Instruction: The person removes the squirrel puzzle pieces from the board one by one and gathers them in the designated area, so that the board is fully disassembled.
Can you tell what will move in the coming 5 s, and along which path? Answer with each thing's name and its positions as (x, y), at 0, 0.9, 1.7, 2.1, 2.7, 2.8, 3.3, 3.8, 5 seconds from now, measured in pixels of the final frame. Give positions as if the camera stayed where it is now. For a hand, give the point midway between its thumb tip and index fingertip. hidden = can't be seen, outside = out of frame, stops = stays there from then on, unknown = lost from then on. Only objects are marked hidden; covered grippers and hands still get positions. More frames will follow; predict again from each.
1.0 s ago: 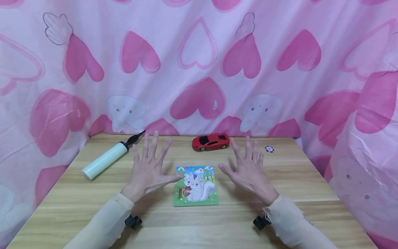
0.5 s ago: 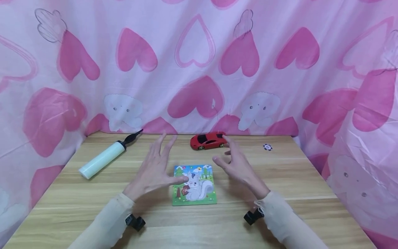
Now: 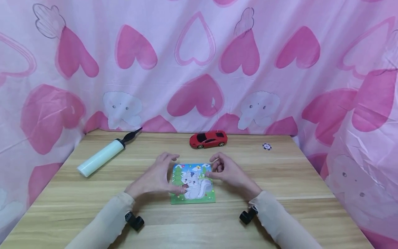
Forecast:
blue and green corner puzzle piece: (201, 170) (201, 170) (203, 170) (203, 170) (203, 169) (203, 170) (203, 170) (204, 170) (229, 150)
left hand: (183, 173) (184, 184) unknown
right hand: (209, 169) (206, 176) (205, 174) (205, 174) (205, 174) (205, 174) (205, 174) (204, 173) (232, 152)

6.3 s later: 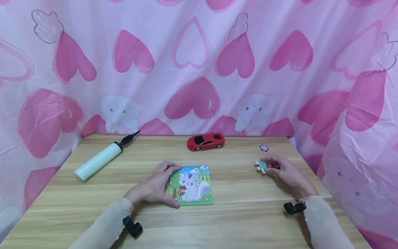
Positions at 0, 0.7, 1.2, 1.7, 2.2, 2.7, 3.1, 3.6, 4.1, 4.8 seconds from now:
right hand: (265, 166) (265, 170) (263, 160) (247, 150) (229, 152) (213, 165) (205, 175) (202, 181) (200, 183) (199, 184)

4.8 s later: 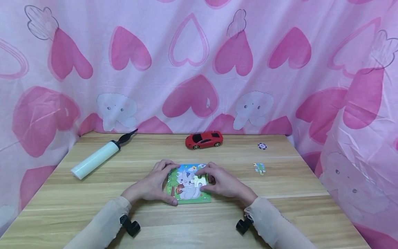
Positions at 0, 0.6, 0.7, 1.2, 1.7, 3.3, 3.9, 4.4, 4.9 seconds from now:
white squirrel-tail edge puzzle piece: (199, 181) (200, 180) (200, 180) (207, 168) (219, 156) (264, 169) (266, 186) stops
right hand: (197, 183) (198, 182) (199, 181) (207, 170) (219, 156) (266, 170) (267, 188) stops

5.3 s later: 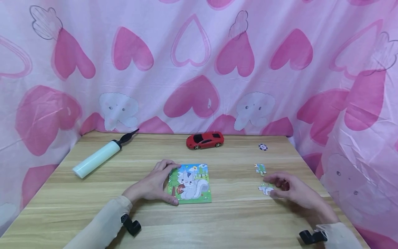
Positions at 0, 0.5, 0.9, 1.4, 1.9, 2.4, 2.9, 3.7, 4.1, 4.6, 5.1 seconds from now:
right hand: (268, 186) (263, 165) (252, 157) (232, 157) (212, 171) (203, 182) (201, 191) stops

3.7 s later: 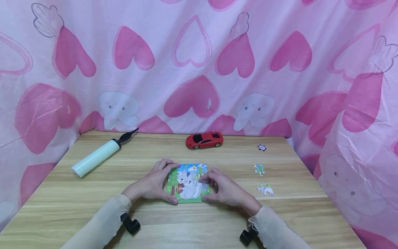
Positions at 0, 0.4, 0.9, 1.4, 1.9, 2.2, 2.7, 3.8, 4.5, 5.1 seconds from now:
green and white corner puzzle piece: (201, 190) (201, 190) (202, 189) (202, 189) (204, 184) (209, 177) (227, 165) (269, 162) (274, 186) (273, 205)
right hand: (201, 192) (201, 191) (200, 191) (201, 190) (203, 185) (209, 177) (228, 165) (270, 162) (277, 187) (276, 205)

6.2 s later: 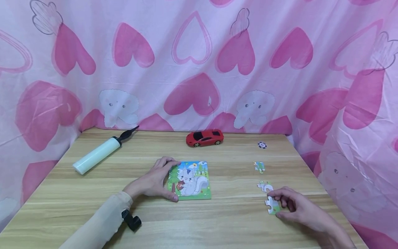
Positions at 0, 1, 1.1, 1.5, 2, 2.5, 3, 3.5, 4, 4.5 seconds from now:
right hand: (274, 207) (276, 204) (276, 200) (266, 169) (241, 148) (221, 140) (205, 142) (195, 156) (190, 168) (190, 171)

